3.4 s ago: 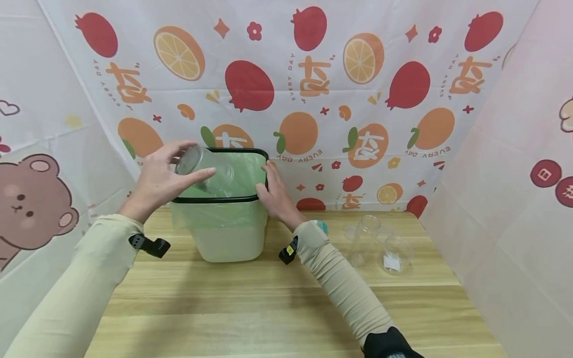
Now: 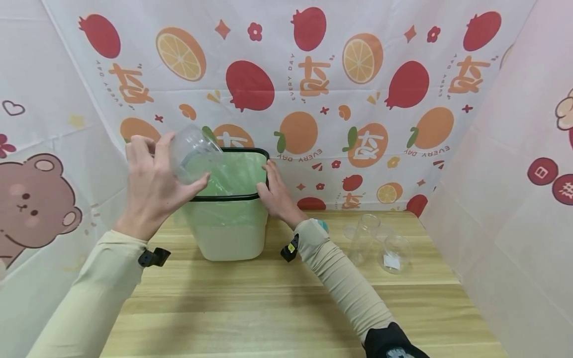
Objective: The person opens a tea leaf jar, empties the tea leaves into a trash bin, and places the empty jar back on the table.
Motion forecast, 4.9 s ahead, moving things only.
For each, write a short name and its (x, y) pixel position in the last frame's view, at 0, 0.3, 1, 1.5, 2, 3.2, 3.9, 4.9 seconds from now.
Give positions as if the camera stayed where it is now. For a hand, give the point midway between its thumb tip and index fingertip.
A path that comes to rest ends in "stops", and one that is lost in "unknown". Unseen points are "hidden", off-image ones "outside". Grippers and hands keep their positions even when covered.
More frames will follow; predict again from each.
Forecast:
clear plastic tea jar: (193, 155) (185, 160) (173, 168) (174, 168) (203, 188) (278, 244) (291, 251) (303, 255)
left hand: (174, 155) (165, 161) (157, 171) (160, 169) (192, 193) (264, 248) (276, 256) (289, 258)

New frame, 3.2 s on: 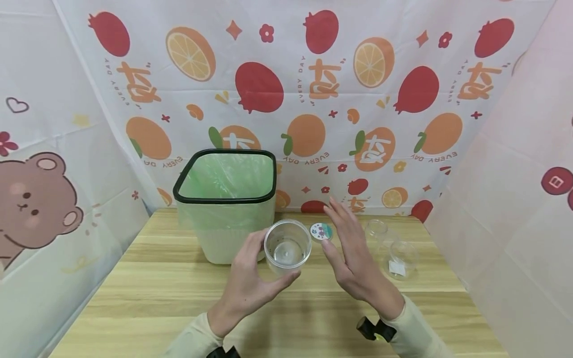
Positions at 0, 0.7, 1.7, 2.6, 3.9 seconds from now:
clear plastic tea jar: (287, 249) (298, 255) (310, 259) (321, 256) (331, 254)
left hand: (273, 252) (283, 260) (295, 262) (308, 257) (315, 255)
right hand: (309, 226) (327, 245) (345, 260) (363, 264) (375, 264)

